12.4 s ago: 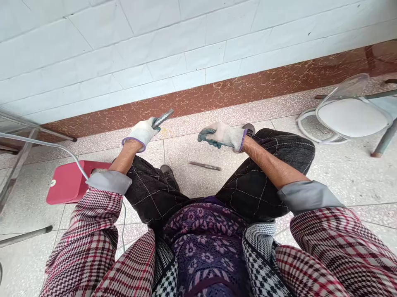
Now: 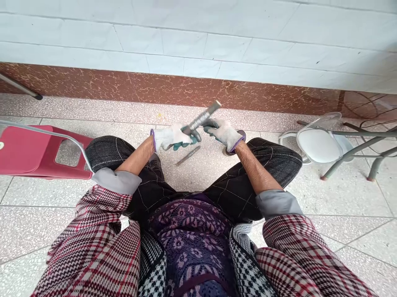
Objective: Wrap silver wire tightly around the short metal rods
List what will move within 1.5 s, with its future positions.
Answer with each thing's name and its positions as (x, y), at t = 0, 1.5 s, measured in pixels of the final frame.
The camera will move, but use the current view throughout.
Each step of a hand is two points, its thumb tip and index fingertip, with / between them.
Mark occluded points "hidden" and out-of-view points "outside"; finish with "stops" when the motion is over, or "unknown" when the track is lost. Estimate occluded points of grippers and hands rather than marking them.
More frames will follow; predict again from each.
right hand: (205, 129)/(203, 127) (208, 115)/(208, 117)

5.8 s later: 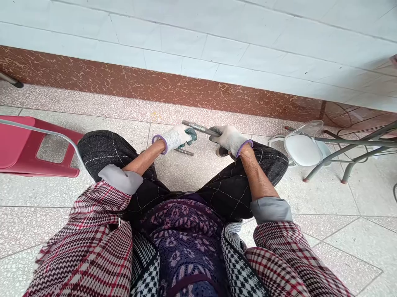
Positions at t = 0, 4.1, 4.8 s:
metal rod wrapped with silver wire: (204, 130) hidden (203, 96)
left hand: (194, 140)/(194, 139) (196, 140)/(196, 137) (186, 114)/(190, 115)

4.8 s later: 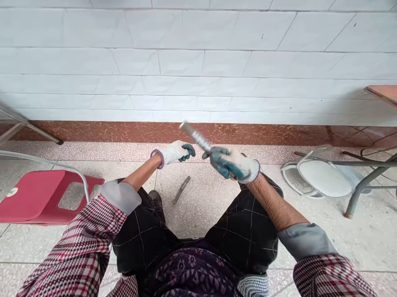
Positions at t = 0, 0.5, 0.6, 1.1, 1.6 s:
metal rod wrapped with silver wire: (202, 142) (204, 148) (206, 144) (207, 140) (197, 148)
left hand: (190, 155)/(193, 155) (194, 169)/(196, 168) (194, 166)/(198, 166) (198, 158)/(200, 156) (199, 153)/(197, 153)
right hand: (207, 158)/(204, 160) (206, 153)/(206, 154) (208, 152)/(209, 154) (207, 148)/(205, 153) (200, 162)/(202, 163)

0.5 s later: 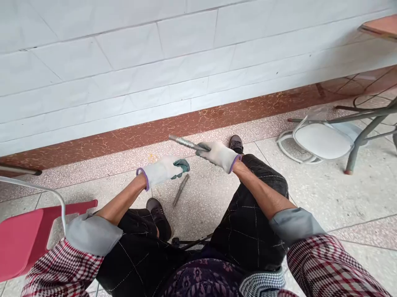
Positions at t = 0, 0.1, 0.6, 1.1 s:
metal rod wrapped with silver wire: (190, 145) (192, 140) (190, 138) (182, 149)
left hand: (185, 172)/(187, 170) (184, 169)/(188, 168) (185, 162)/(187, 157) (185, 155)/(182, 155)
right hand: (194, 151)/(194, 151) (196, 149)/(197, 150) (192, 148)/(192, 153) (189, 163)/(192, 163)

